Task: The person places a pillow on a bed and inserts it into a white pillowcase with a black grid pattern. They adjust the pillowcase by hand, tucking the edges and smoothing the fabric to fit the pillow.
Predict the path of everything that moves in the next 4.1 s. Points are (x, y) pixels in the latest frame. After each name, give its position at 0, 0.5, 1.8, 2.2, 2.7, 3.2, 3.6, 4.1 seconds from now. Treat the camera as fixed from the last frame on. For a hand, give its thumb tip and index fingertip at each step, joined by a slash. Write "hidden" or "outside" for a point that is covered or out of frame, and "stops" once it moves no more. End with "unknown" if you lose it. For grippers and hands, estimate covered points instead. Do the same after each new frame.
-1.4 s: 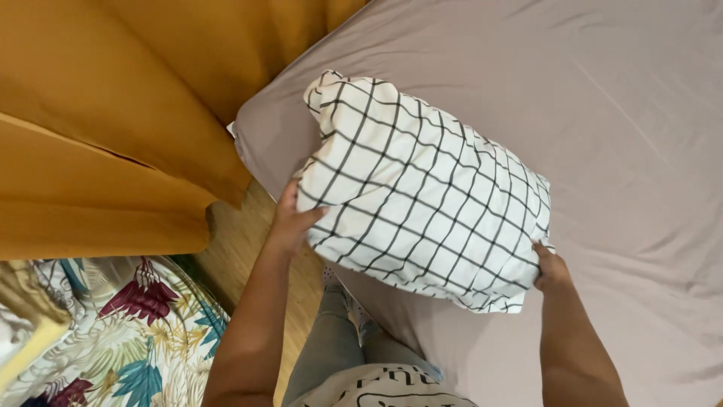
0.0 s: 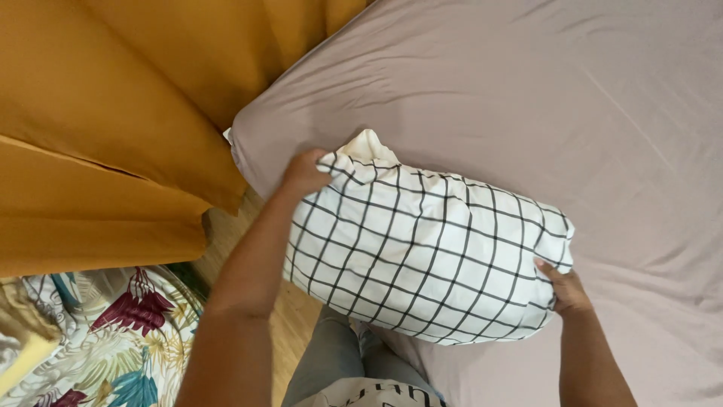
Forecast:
pillow in white black-grid pillowcase: (424, 251) (419, 204) (415, 297) (414, 333) (399, 345) outside outside outside
left hand: (332, 180)/(331, 162) (297, 167)/(275, 130) (248, 262)/(262, 224) (308, 303)/(312, 283) (304, 315)/(320, 287) outside/(418, 398) outside/(378, 386) outside
right hand: (534, 262)/(545, 257) (523, 239)/(555, 246) (591, 396)/(602, 347) outside/(539, 406) outside/(510, 405) outside outside outside

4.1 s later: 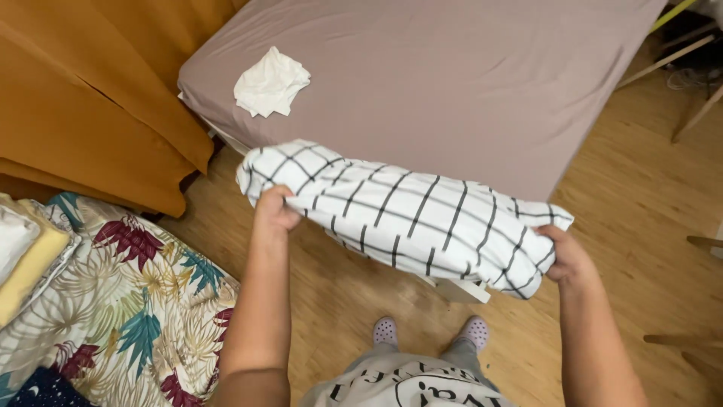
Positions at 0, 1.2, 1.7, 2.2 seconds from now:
pillow in white black-grid pillowcase: (404, 218) (486, 197) (480, 157) (594, 87)
left hand: (292, 192)/(300, 171) (400, 229)/(394, 210) (385, 143)/(375, 119) (457, 93)/(453, 82)
right hand: (534, 228)/(525, 224) (588, 209)/(572, 208) (601, 158)/(584, 151) outside/(705, 61)

